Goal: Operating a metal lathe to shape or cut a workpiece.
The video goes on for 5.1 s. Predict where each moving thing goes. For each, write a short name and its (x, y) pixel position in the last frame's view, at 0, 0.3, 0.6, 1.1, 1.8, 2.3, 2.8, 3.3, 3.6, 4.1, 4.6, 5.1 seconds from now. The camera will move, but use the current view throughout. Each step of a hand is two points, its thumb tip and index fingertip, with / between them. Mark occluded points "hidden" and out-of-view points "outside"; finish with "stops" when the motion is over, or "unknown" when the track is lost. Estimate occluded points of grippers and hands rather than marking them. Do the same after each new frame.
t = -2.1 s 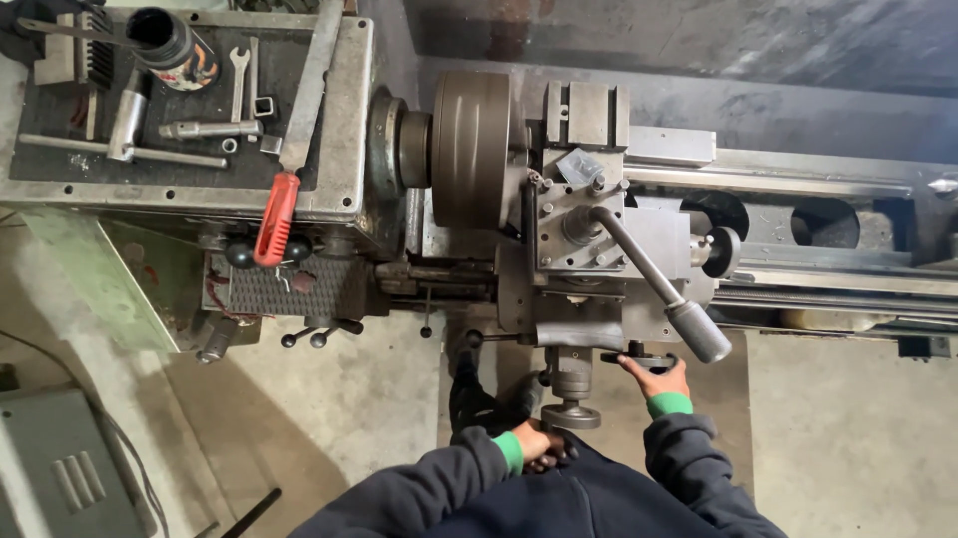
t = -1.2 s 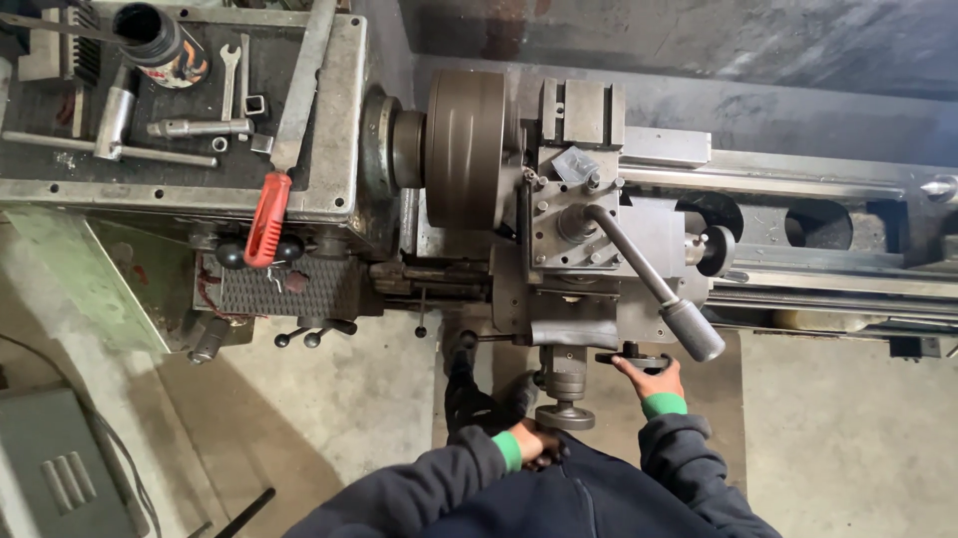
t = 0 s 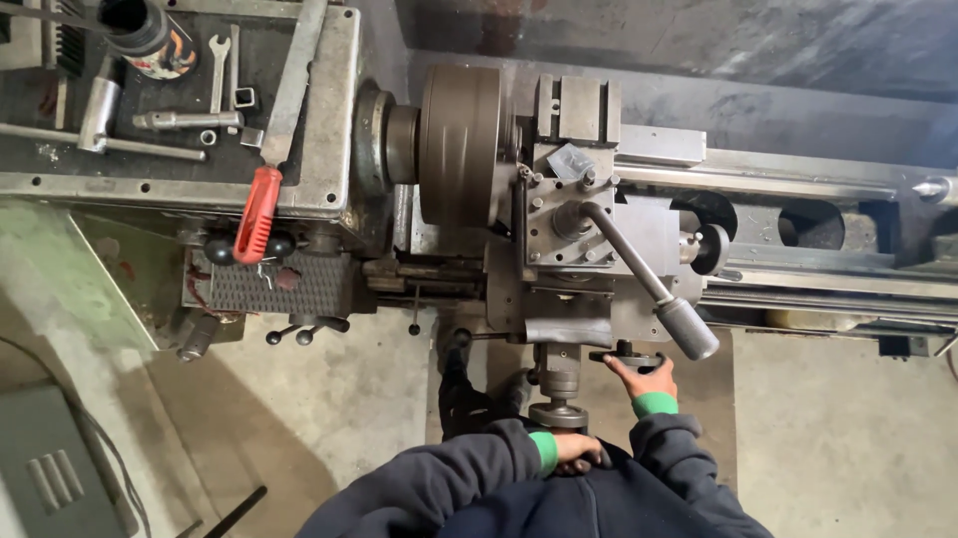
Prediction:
left hand: (597, 454)/(601, 462) (558, 457)/(570, 464) (573, 444)/(577, 448) (576, 464)/(581, 472) (569, 457)/(572, 464) (584, 446)/(583, 453) (589, 457)/(593, 465) (587, 458)/(591, 467) (577, 437)/(580, 446) (573, 460)/(572, 466) (599, 445)/(592, 449) (563, 442)/(562, 453)

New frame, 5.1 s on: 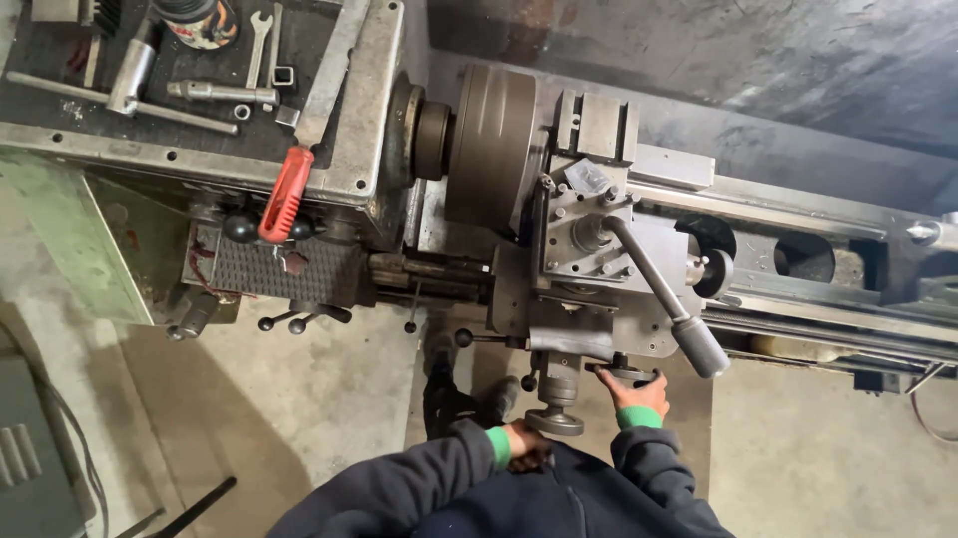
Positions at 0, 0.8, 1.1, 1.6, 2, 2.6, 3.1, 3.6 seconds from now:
grey cross-slide handwheel: (554, 421) (553, 421) (555, 420) (556, 421) (557, 422) (592, 450) stops
dark carriage handwheel: (620, 371) (619, 369) (622, 367) (621, 369) (622, 372) (628, 398) (633, 449) (665, 440)
thin lever with black ball knob: (412, 317) (412, 317) (412, 317) (412, 317) (412, 317) (412, 317) (415, 360) (423, 349)
lathe carriage with tool post: (587, 236) (587, 236) (587, 236) (587, 236) (587, 236) (587, 236) (578, 332) (623, 327)
left hand: (549, 451)/(547, 461) (563, 458)/(566, 465) (544, 451)/(547, 458) (580, 472)/(587, 481) (580, 459)/(577, 467) (506, 462)/(511, 460) (425, 374)/(395, 349) (416, 376)/(404, 389)
right hand: (600, 373)/(660, 374) (599, 371)/(660, 373) (600, 371)/(661, 375) (600, 372)/(663, 374) (602, 373)/(663, 376) (611, 397)/(658, 386) (634, 458)/(637, 472) (646, 441)/(650, 445)

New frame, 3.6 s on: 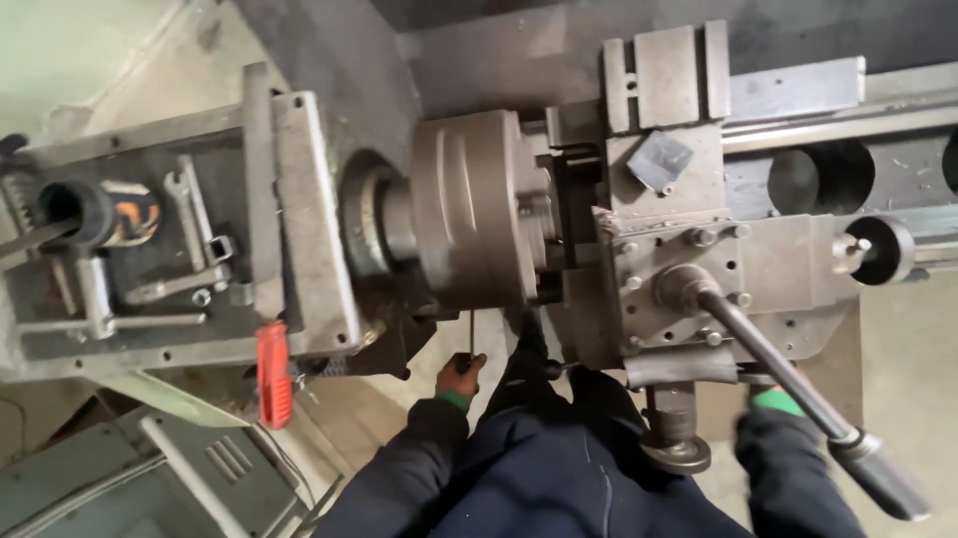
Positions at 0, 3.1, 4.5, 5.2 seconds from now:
T-handle chuck key: (99, 311) (99, 311) (251, 337) (407, 166)
dark carriage handwheel: (766, 375) (733, 393) stops
thin lever with black ball knob: (470, 350) (447, 364) stops
lathe carriage with tool post: (681, 290) (662, 317) stops
short square steel tube piece: hidden (487, 220) (515, 198) (531, 167)
left hand: (481, 356)/(475, 367) (425, 406)/(430, 407) (250, 341)/(213, 287) (446, 142)/(389, 134)
right hand: (741, 381)/(747, 384) (488, 446)/(501, 386) (541, 180)/(537, 167) (549, 158)/(541, 139)

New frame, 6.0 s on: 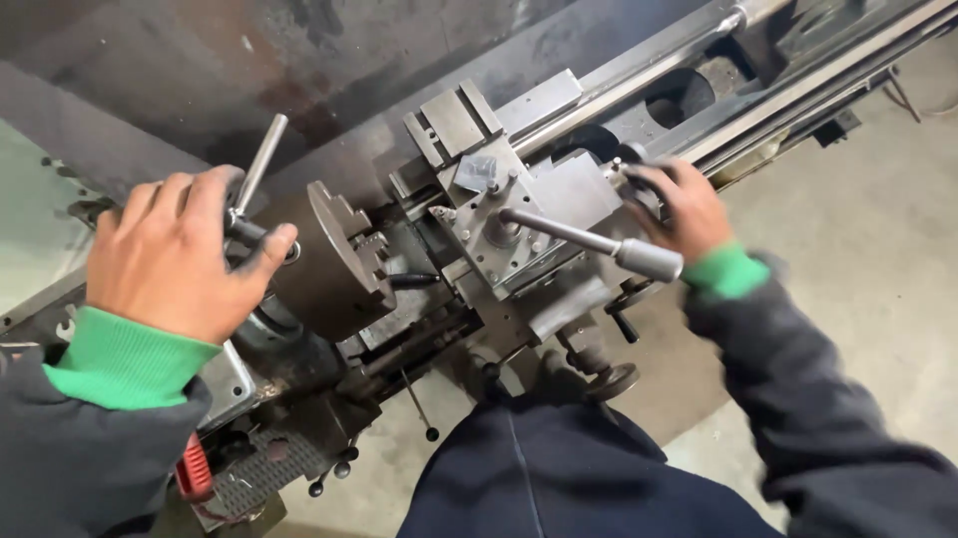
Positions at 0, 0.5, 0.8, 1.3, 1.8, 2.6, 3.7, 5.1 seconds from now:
T-handle chuck key: (237, 221) (157, 260) stops
short square steel tube piece: (621, 178) (528, 195) stops
short square steel tube piece: (121, 389) (121, 389) (121, 389) (121, 389) (72, 424) (229, 410) (231, 410) (261, 423)
left hand: (289, 239)/(222, 186) (128, 353)/(23, 331) (3, 425)/outside (112, 401)/(65, 395) (112, 438)/(65, 424) (137, 503)/outside (213, 446)/(131, 438) (239, 483)/(144, 451)
right hand: (631, 210)/(635, 175) (602, 225)/(613, 193) (611, 369)/(612, 361) (519, 405)/(502, 384) (362, 434)/(342, 414) (255, 413)/(250, 395) (317, 393)/(327, 351) (329, 418)/(332, 391)

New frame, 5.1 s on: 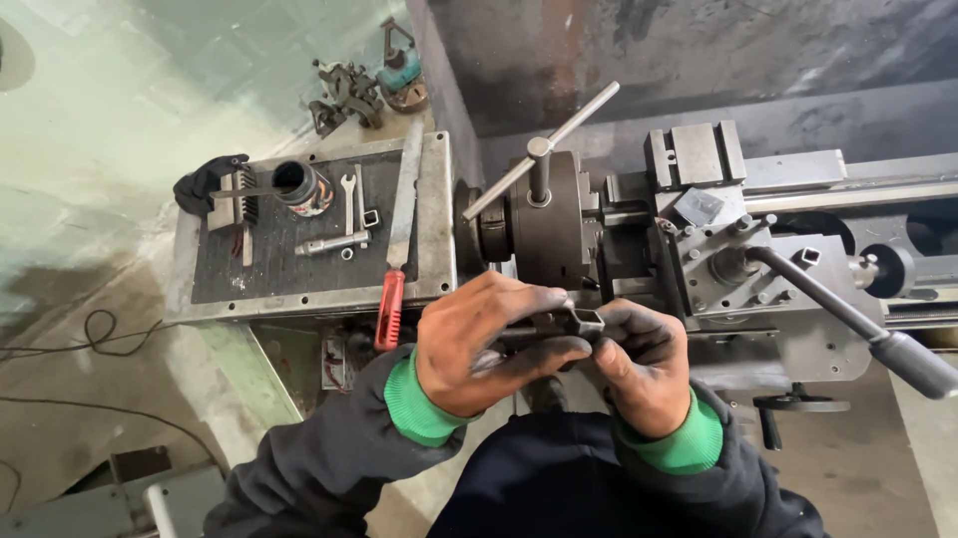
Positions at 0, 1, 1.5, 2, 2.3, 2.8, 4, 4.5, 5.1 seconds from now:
short square steel tube piece: (588, 321) (858, 332) hidden hidden hidden (827, 285) stops
short square steel tube piece: (370, 218) (370, 218) (370, 218) (460, 276) (542, 328) (582, 316) (605, 312) (618, 290) (617, 270)
left hand: (576, 357)/(558, 291) (443, 328)/(444, 311) (388, 236)/(372, 201) (470, 292)/(443, 250) (536, 353)/(511, 306) (558, 343)/(540, 294) (589, 336)/(598, 286) (579, 336)/(571, 277) (552, 308)/(548, 262)
right hand: (600, 351)/(583, 331) (823, 334)/(852, 326) unknown

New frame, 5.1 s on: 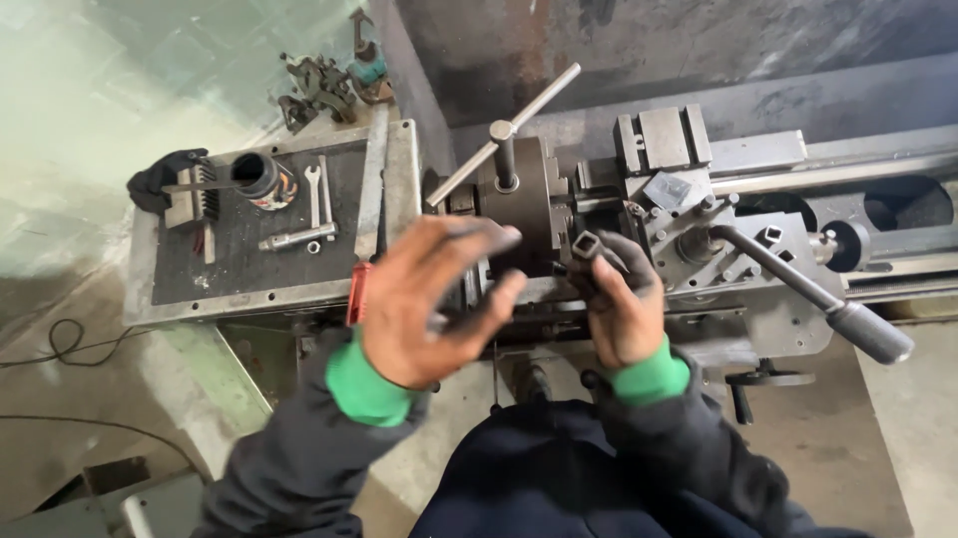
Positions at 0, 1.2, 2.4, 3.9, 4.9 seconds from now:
T-handle chuck key: (501, 138) (501, 138) (501, 138) (522, 133) (521, 137)
short square steel tube piece: (585, 245) (622, 243) (613, 244) (583, 206) (579, 205)
left hand: (515, 280)/(507, 234) (604, 285)/(613, 217) (588, 255)/(609, 223) (539, 147)/(512, 92) (565, 137)/(508, 111)
right hand: (604, 268)/(602, 240) (614, 264)/(591, 229) (616, 268)/(618, 231) (591, 202)/(590, 197) (587, 198)/(588, 205)

